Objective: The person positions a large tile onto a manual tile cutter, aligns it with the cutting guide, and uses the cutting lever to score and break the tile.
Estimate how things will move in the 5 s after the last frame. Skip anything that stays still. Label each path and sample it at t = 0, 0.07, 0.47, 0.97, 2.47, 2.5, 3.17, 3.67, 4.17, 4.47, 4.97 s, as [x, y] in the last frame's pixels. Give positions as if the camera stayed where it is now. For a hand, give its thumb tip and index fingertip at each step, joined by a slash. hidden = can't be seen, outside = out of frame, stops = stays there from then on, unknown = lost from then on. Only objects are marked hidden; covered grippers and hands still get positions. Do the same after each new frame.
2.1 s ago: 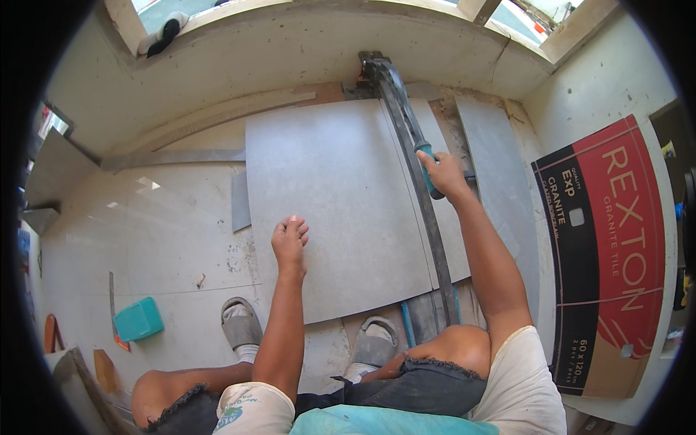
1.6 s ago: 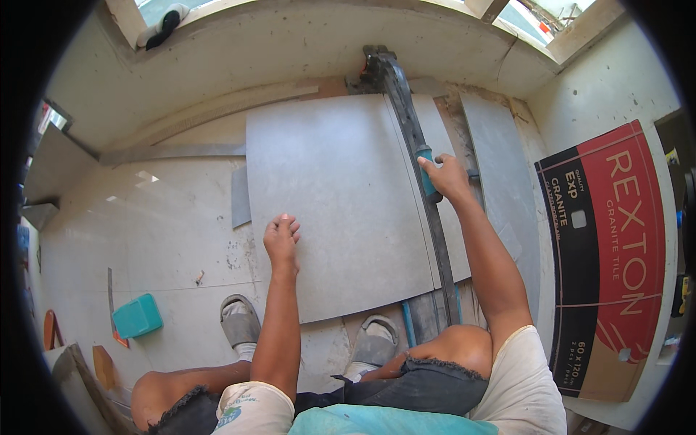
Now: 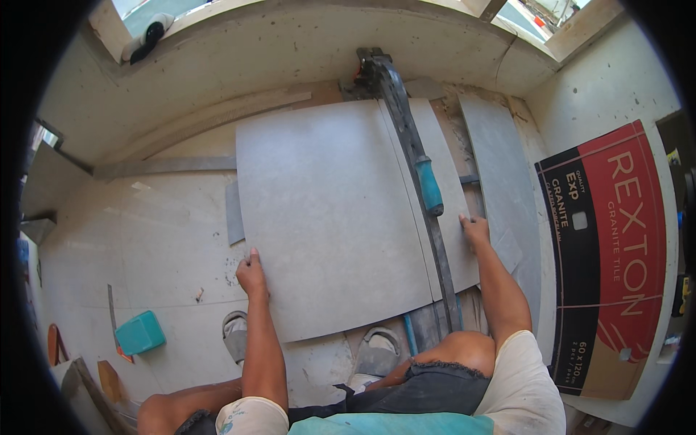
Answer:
large grey tile: [348, 209] [348, 208] [347, 208] [350, 210] [350, 212] [351, 213] [351, 212] [355, 211] [362, 211] [361, 212] [391, 244]
tile cutter lever with teal grip: [409, 130] [409, 130] [409, 130] [412, 125] [424, 127] [425, 128] [428, 135] [431, 151] [434, 170] [436, 181] [446, 218]
left hand: [252, 249]/[257, 265] [252, 249]/[257, 265] [254, 248]/[257, 264] [254, 246]/[259, 261] [253, 245]/[257, 259] [253, 245]/[256, 259] [253, 245]/[257, 257] [251, 243]/[256, 255] [250, 241]/[255, 252] [237, 229]/[238, 241] [243, 93]/[227, 102]
right hand: [461, 217]/[469, 221] [461, 217]/[470, 221] [462, 210]/[473, 213] [421, 179]/[440, 155] [437, 180]/[455, 152] [437, 181]/[456, 153] [442, 194]/[461, 166] [445, 214]/[466, 185] [450, 237]/[471, 207] [451, 250]/[473, 221] [457, 290]/[480, 259]

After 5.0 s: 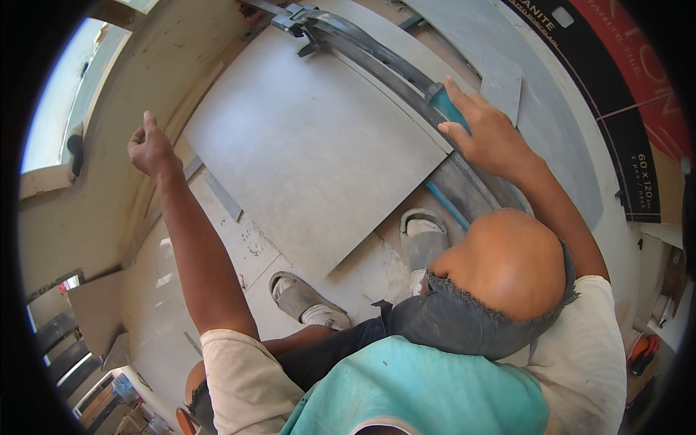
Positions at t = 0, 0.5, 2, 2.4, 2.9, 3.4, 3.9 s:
tile cutter lever with teal grip: [396, 64] [439, 93] [418, 72] stops
left hand: [150, 113]/[148, 129] [159, 121]/[142, 122] [259, 213]/[252, 231] [273, 227]/[283, 240] stops
right hand: [449, 126]/[453, 79] [487, 167]/[492, 120] [481, 116]/[488, 128] [473, 124]/[485, 127] [472, 159]/[488, 148] [453, 228]/[486, 187] [462, 223]/[491, 181]

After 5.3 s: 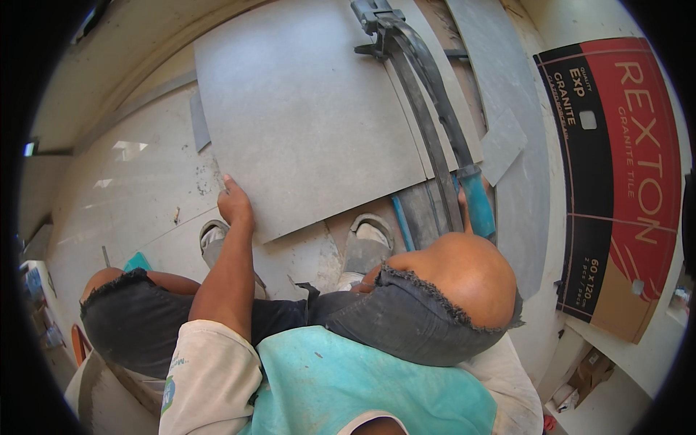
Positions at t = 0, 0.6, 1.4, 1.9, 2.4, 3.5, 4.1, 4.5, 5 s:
large grey tile: [335, 94] [357, 103] stops
tile cutter lever with teal grip: [439, 96] [440, 103] [459, 169] [469, 206] [469, 227] [468, 245] [468, 240] [462, 212] [452, 178]
left hand: [226, 175]/[235, 192] [183, 38]/[160, 47] [161, 102]/[149, 83] [165, 98]/[155, 77] [167, 106]/[159, 86] [168, 101]/[160, 98] [166, 101]/[164, 90] [179, 107]/[171, 85] [193, 117]/[183, 93]
right hand: [468, 158]/[473, 169] [462, 194]/[474, 172] [474, 262]/[490, 233] [479, 298]/[497, 269] [478, 318]/[494, 289] [476, 323]/[492, 300] [475, 319]/[491, 296] [474, 294]/[486, 273] [473, 257]/[477, 237]

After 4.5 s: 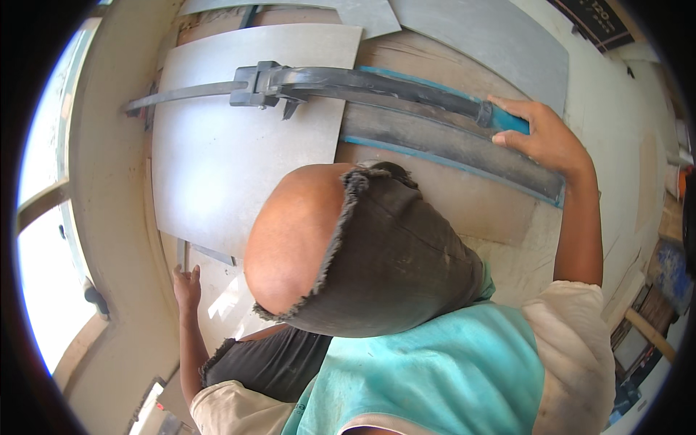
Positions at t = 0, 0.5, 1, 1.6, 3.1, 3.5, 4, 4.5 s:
large grey tile: [250, 130] [250, 130] [250, 130] [250, 130] [250, 130] [250, 130] [239, 156] [256, 151]
tile cutter lever with teal grip: [391, 88] [341, 73] [295, 63] [247, 69] [193, 83] [190, 81] [192, 74] [192, 74]
left hand: [194, 271]/[178, 268] [202, 268]/[184, 266] [208, 255]/[190, 253] [214, 259]/[198, 258] [224, 268]/[211, 269] [225, 271]/[213, 273] [219, 240]/[221, 252] [230, 238]/[242, 239]
right hand: [501, 141]/[492, 103] [457, 107]/[444, 83] [399, 73]/[390, 64] [334, 64]/[337, 59] [239, 69]/[254, 62] [231, 71]/[246, 63] [265, 38]/[280, 37] [293, 37]/[300, 32]

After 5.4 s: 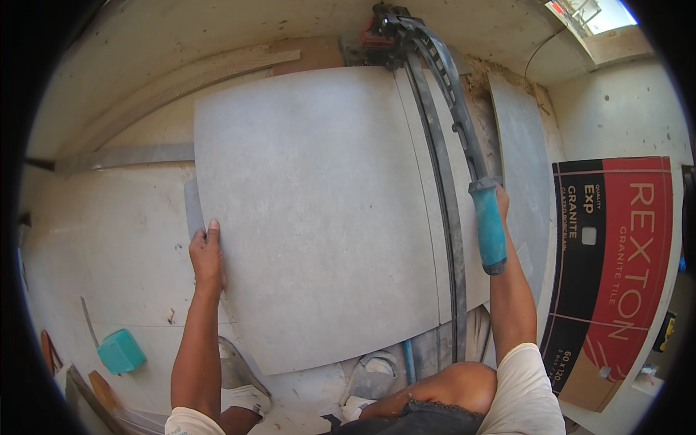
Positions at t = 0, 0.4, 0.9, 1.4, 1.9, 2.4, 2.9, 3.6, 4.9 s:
tile cutter lever with teal grip: [462, 124] [462, 124] [462, 124] [470, 127] [478, 114] [474, 118] [469, 120] [468, 128] [476, 207]
left hand: [213, 222]/[219, 231] [215, 223]/[221, 234] [213, 219]/[219, 232] [215, 218]/[221, 231] [218, 217]/[224, 231] [218, 217]/[224, 233] [218, 216]/[224, 230] [215, 214]/[219, 231] [192, 210]/[188, 218]
right hand: [480, 186]/[483, 180] [481, 184]/[485, 179] [482, 187]/[485, 181] [496, 189]/[486, 168] [494, 174]/[492, 151] [487, 182]/[489, 157] [477, 189]/[482, 162] [477, 206]/[481, 175] [479, 300]/[485, 257]

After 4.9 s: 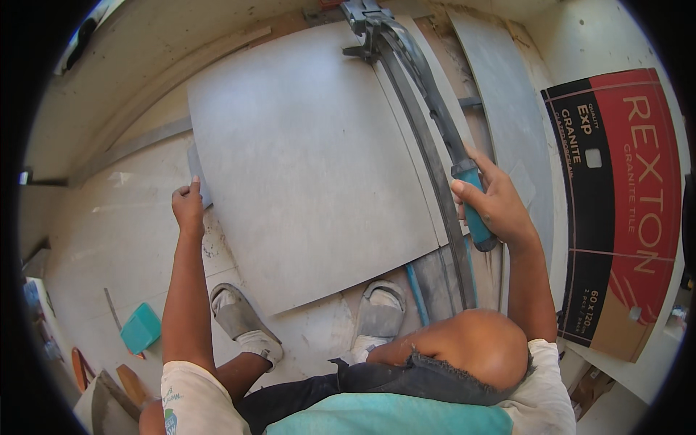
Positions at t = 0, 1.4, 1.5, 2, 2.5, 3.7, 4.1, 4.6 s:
tile cutter lever with teal grip: [439, 113] [467, 214] [469, 222] [475, 253] [473, 247] [475, 259] stops
left hand: [195, 177]/[192, 187] [158, 180]/[148, 170] [159, 178]/[149, 168] [161, 174]/[152, 164] [175, 155]/[163, 151] [224, 183]/[204, 179] [227, 237]/[221, 246] [239, 256]/[249, 258]
right hand: [455, 186]/[457, 153] [476, 298]/[483, 256] [477, 305]/[484, 262] [480, 329]/[489, 288] [479, 333]/[495, 293] [389, 261]/[379, 260] [433, 266]/[440, 260] [469, 226]/[470, 227]

